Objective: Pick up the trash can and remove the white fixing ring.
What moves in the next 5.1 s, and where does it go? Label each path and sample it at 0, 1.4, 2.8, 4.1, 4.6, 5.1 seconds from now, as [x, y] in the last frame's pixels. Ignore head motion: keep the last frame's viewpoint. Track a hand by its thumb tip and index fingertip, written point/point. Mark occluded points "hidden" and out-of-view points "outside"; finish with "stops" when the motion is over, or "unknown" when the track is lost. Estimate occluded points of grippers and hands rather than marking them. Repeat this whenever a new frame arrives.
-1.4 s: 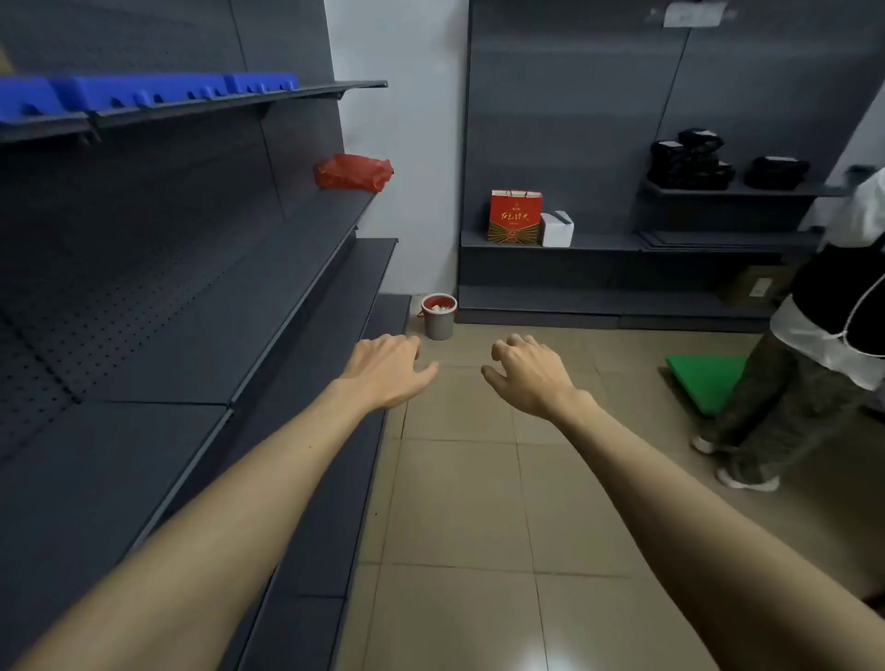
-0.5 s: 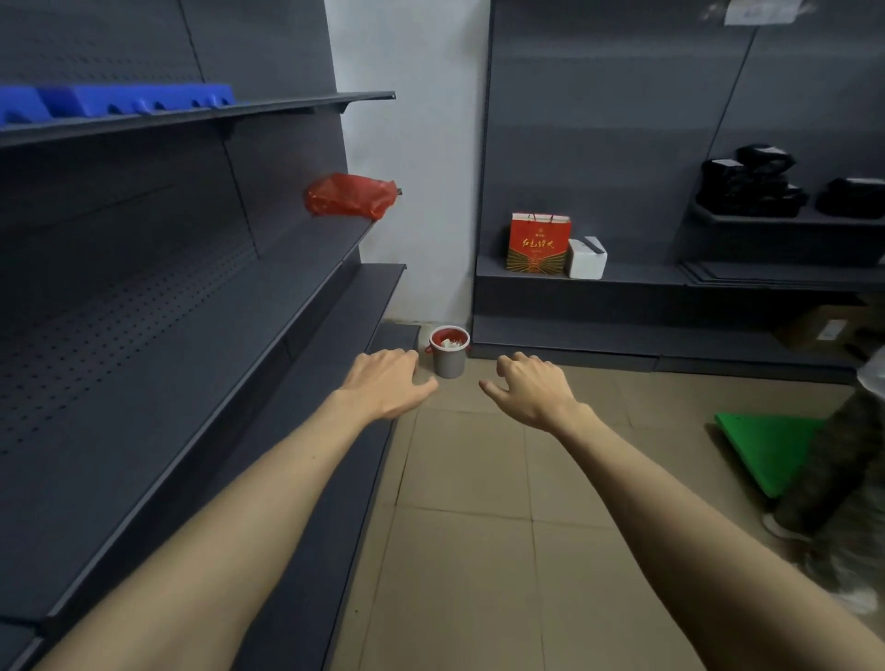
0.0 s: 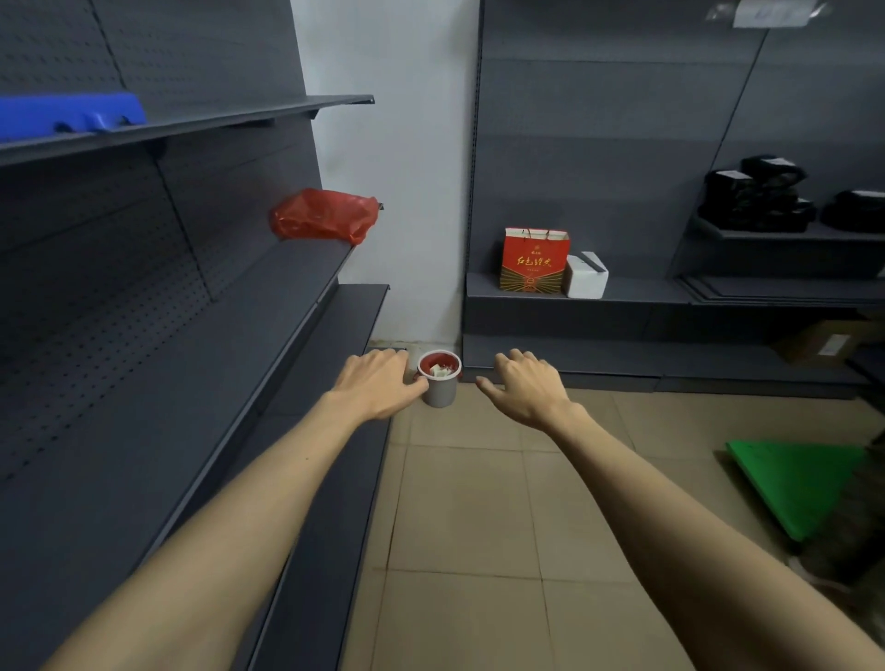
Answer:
white plastic fixing ring: [440, 365] [440, 365] [440, 365] [440, 362] [470, 357] [494, 387]
left hand: [423, 375]/[399, 372] [435, 248]/[424, 253] [425, 337]/[419, 341] [420, 357]/[419, 363] [451, 350]/[449, 349] [476, 376]/[475, 376]
right hand: [477, 374]/[500, 372] [460, 251]/[470, 254] [450, 335]/[456, 335] [459, 354]/[460, 357] [492, 355]/[493, 355] [516, 386]/[518, 387]

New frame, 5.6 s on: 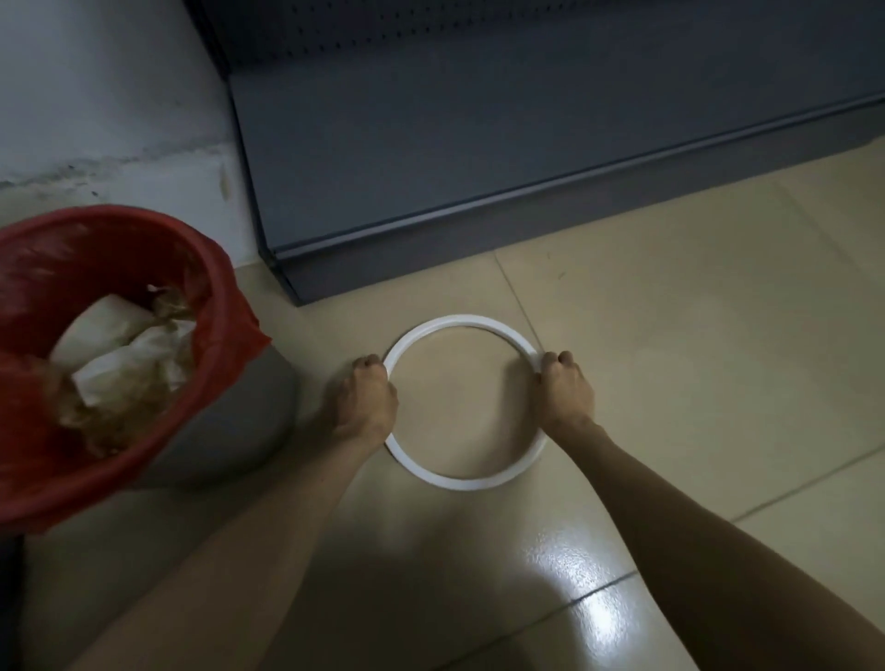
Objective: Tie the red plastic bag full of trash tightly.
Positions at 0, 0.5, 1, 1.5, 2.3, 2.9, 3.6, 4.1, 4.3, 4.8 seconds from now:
red plastic bag full of trash: [111, 362] [111, 362] [111, 362] [111, 362] [118, 356] [60, 361] outside outside outside outside
left hand: [384, 379]/[375, 374] [401, 290]/[380, 291] [49, 91]/[35, 118] outside outside outside outside outside outside outside
right hand: [548, 386]/[550, 370] [512, 272]/[539, 279] [322, 93]/[370, 109] [89, 220]/[162, 211] [240, 299]/[249, 316] [215, 247]/[230, 269] outside/[17, 157] outside outside outside

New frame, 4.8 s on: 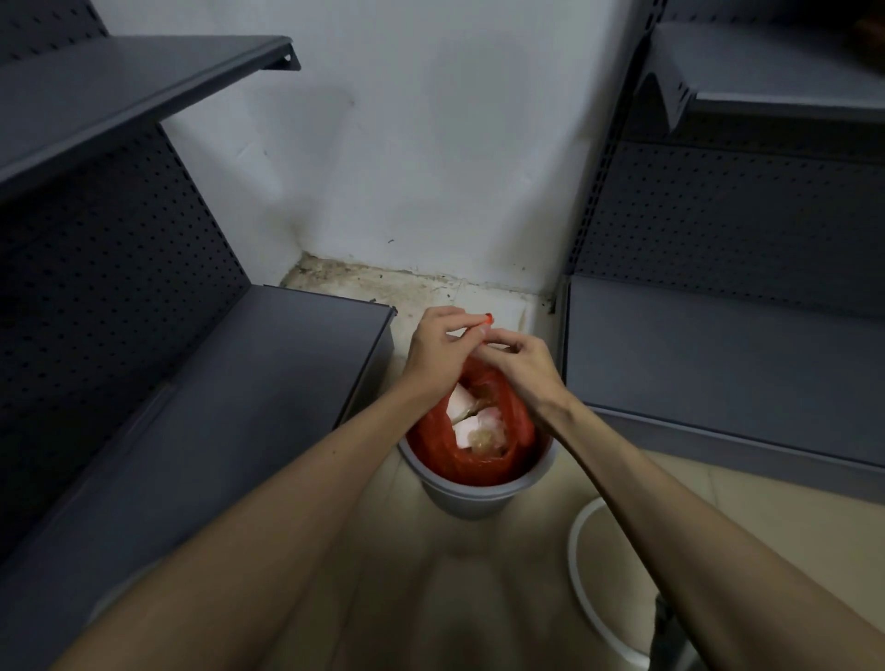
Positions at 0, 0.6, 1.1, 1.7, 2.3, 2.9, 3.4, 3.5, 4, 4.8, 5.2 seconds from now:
left hand: [482, 325]/[484, 314] [484, 374]/[482, 318] [482, 369]/[489, 385] [472, 394]/[473, 393] [468, 397]/[471, 387] [433, 379]/[420, 386] [411, 399]/[396, 401] [408, 402]/[395, 400] [413, 387]/[401, 391] [487, 356]/[484, 355] [493, 357]/[492, 361]
right hand: [471, 347]/[469, 335] [490, 342]/[477, 362] [484, 354]/[473, 373] [484, 404]/[476, 405] [486, 405]/[475, 398] [533, 377]/[535, 387] [574, 402]/[575, 417] [580, 408]/[580, 422] [576, 388]/[573, 411] [492, 377]/[499, 363] [498, 389]/[499, 399]

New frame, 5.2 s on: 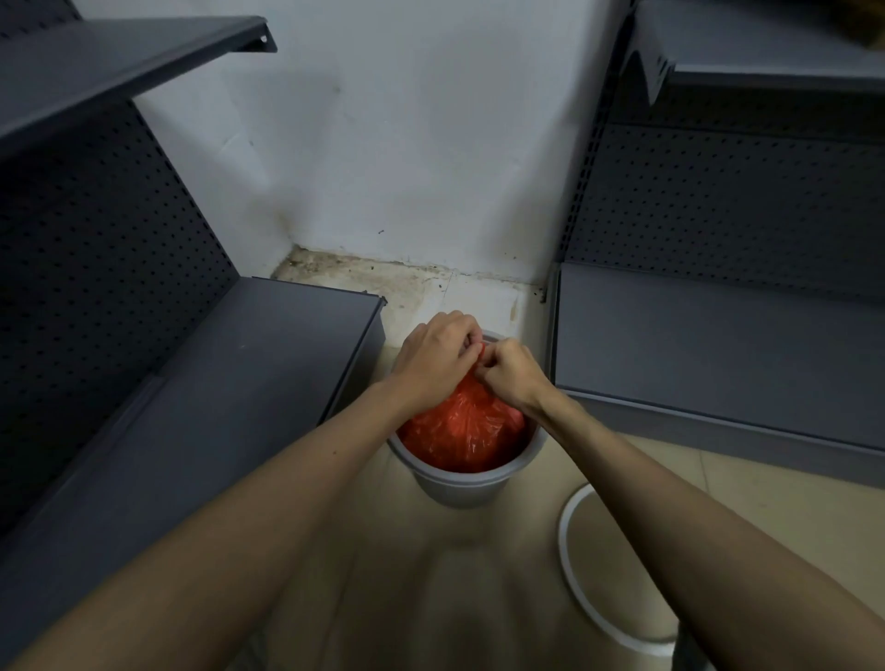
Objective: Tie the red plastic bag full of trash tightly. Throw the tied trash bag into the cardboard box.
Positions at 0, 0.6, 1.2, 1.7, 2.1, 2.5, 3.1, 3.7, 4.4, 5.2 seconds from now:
red plastic bag full of trash: [465, 419] [466, 421] [464, 424] [464, 426] [467, 421] [466, 419] [466, 422] [467, 425] outside hidden
left hand: [476, 341]/[476, 345] [474, 341]/[473, 354] [466, 378]/[472, 397] [469, 373]/[471, 370] [449, 358]/[459, 357] [427, 382]/[427, 387] [472, 403]/[474, 374] [465, 395]/[464, 385] outside unknown
right hand: [484, 373]/[484, 383] [462, 361]/[468, 389] [490, 394]/[474, 390] [473, 391]/[463, 381] [494, 366]/[488, 378] [525, 393]/[526, 397] [469, 407]/[484, 386] [478, 395]/[473, 396] outside unknown

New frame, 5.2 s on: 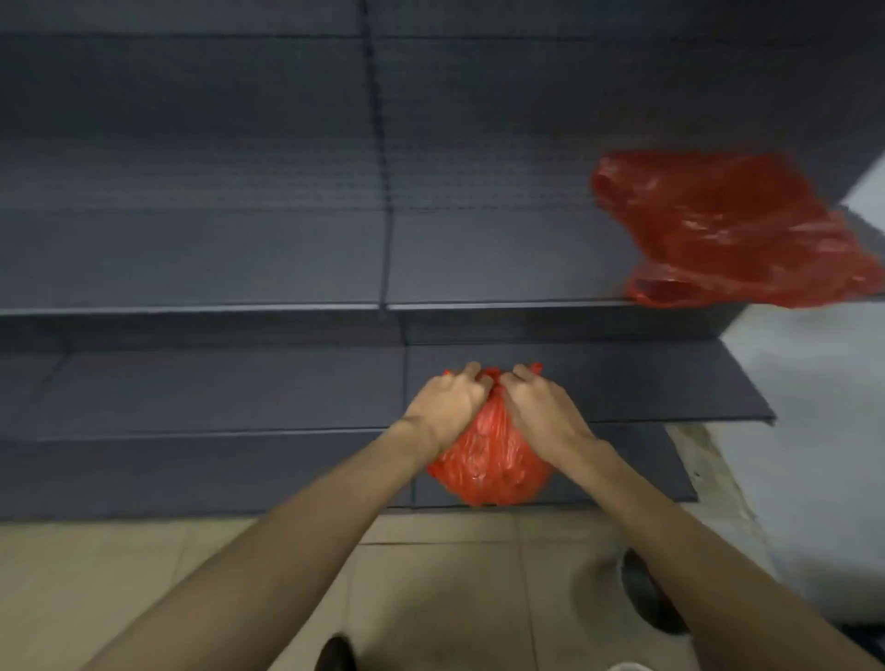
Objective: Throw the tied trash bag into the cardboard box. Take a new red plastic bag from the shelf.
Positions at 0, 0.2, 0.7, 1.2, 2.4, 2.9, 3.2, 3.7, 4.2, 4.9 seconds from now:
red plastic bag full of trash: [489, 443] [275, 466] outside outside outside outside outside outside outside hidden
left hand: [472, 392]/[485, 380] [284, 408]/[293, 393] outside outside outside outside outside outside outside outside
right hand: [512, 395]/[504, 390] [309, 395]/[312, 395] outside outside outside outside outside outside outside outside

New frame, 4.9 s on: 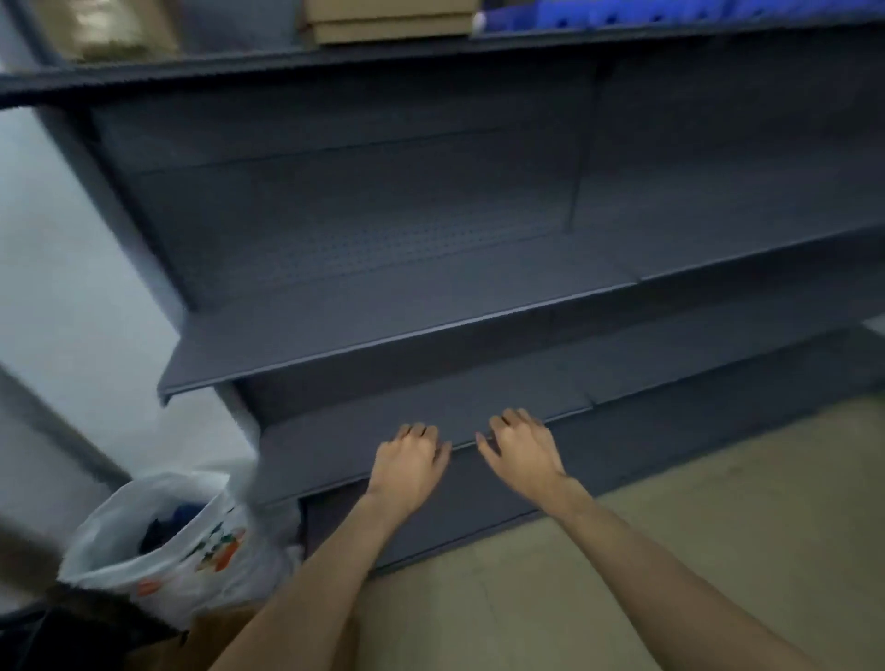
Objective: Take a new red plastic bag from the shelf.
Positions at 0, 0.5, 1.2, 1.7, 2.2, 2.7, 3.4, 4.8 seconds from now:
left hand: [448, 441]/[434, 442] outside/[878, 407] outside outside outside outside outside outside
right hand: [483, 447]/[502, 448] outside outside outside outside outside outside outside

